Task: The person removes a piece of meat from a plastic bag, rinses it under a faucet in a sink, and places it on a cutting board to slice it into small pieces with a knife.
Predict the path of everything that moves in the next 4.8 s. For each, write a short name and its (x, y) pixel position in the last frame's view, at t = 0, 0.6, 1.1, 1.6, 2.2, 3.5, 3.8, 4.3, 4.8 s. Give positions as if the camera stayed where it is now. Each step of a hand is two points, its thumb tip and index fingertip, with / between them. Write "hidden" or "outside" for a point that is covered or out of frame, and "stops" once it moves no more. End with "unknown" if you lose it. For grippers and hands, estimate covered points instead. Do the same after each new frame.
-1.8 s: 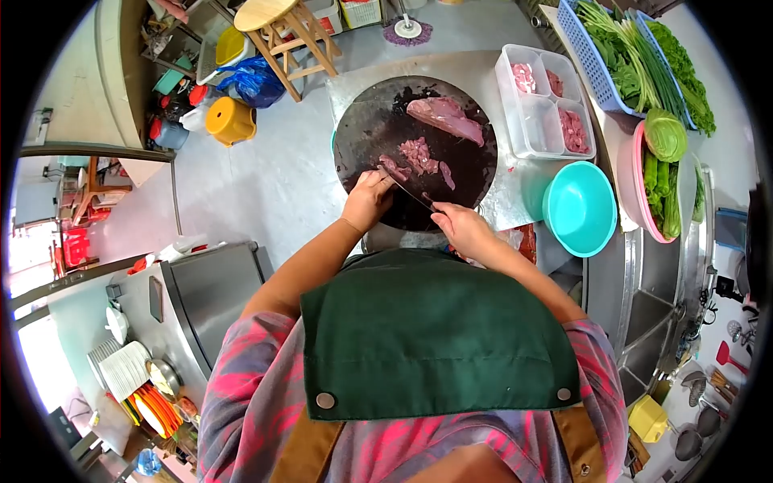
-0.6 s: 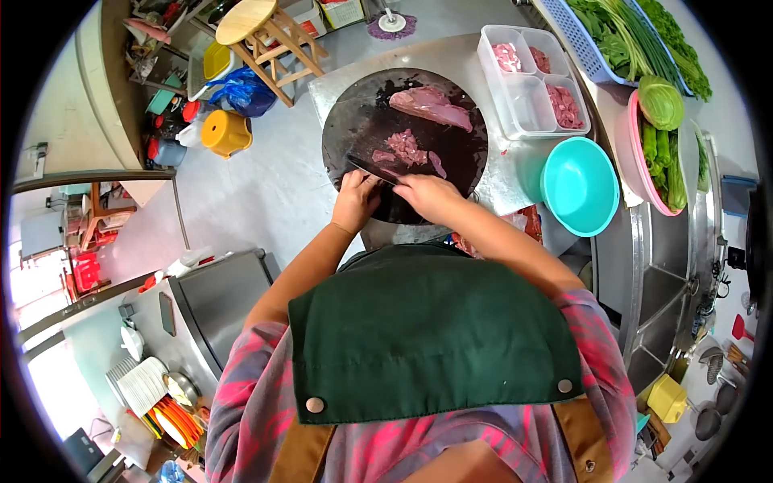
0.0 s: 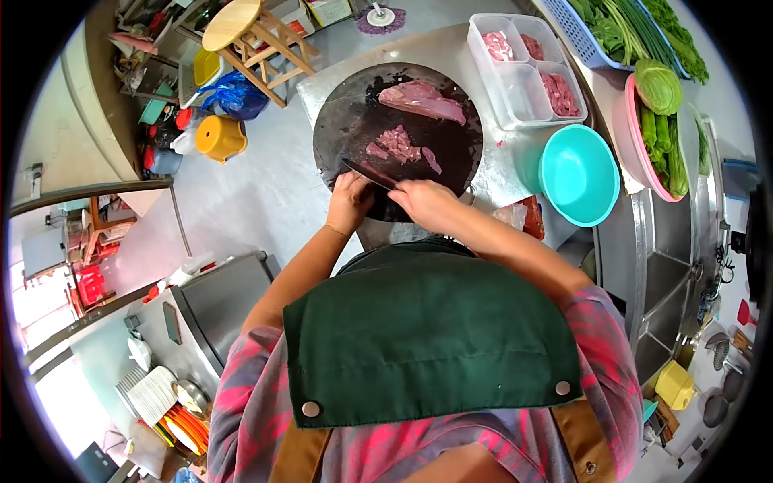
kitchen knife with dark blade: (368, 175) (387, 186) (366, 177) (404, 138) (347, 168) (363, 172) (380, 183) (387, 175) (362, 172)
small piece of raw meat: (365, 184) (366, 177) (357, 183) (362, 181) (364, 176) (357, 174) (362, 170) (363, 168) (357, 178)
left hand: (368, 197)/(372, 178) (366, 199)/(372, 180) (359, 195)/(363, 177) (365, 192)/(355, 181) (380, 197)/(378, 182) (362, 187)/(368, 177) stops
right hand: (392, 194)/(402, 196) (412, 205)/(417, 203) (390, 195)/(400, 194) (429, 169)/(428, 167) (371, 178)/(375, 175) (384, 196)/(400, 194) (399, 202)/(411, 199) (414, 197)/(422, 195) (385, 198)/(399, 196)

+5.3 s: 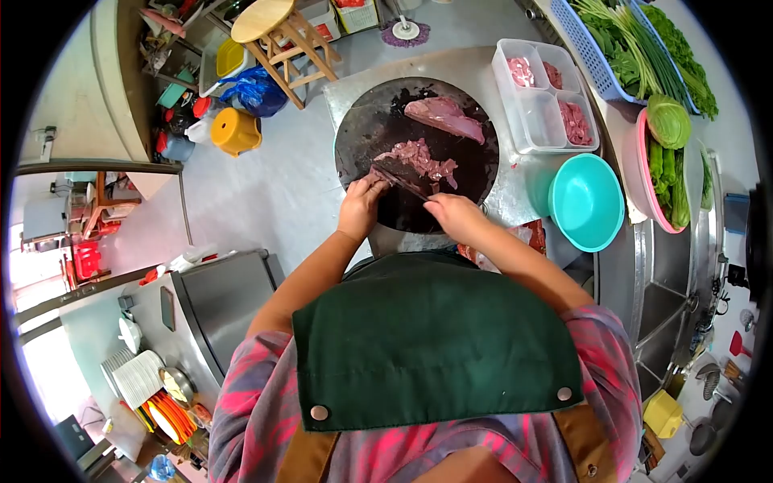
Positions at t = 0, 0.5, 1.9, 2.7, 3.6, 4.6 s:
kitchen knife with dark blade: (402, 182) (375, 176) (368, 171) (375, 177) (389, 185) (395, 190)
right hand: (426, 202)/(433, 203) (395, 202)/(408, 199) (388, 193)/(401, 196) (397, 202)/(408, 204) (407, 207)/(418, 211) (416, 212)/(424, 217)

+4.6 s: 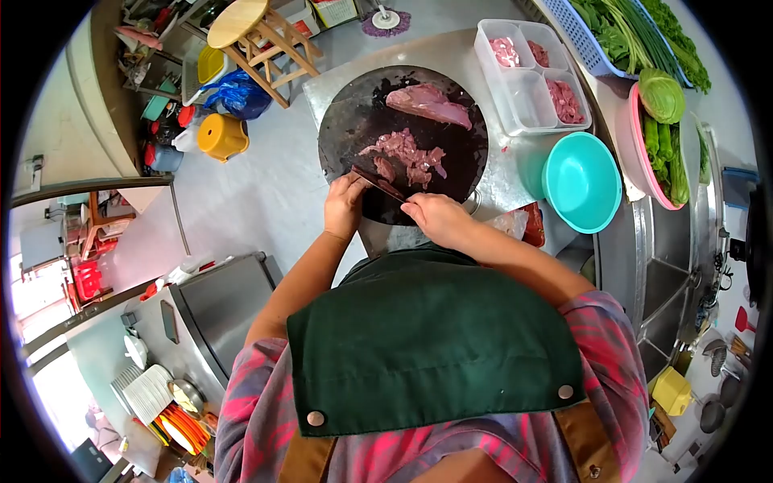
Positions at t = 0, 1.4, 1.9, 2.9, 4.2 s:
kitchen knife with dark blade: (380, 185) (359, 173) (340, 158) (360, 171) (334, 159)
right hand: (404, 206)/(414, 210) (374, 188)/(387, 193) (352, 171)/(365, 175) (377, 189)/(389, 195) (359, 172)/(369, 178)

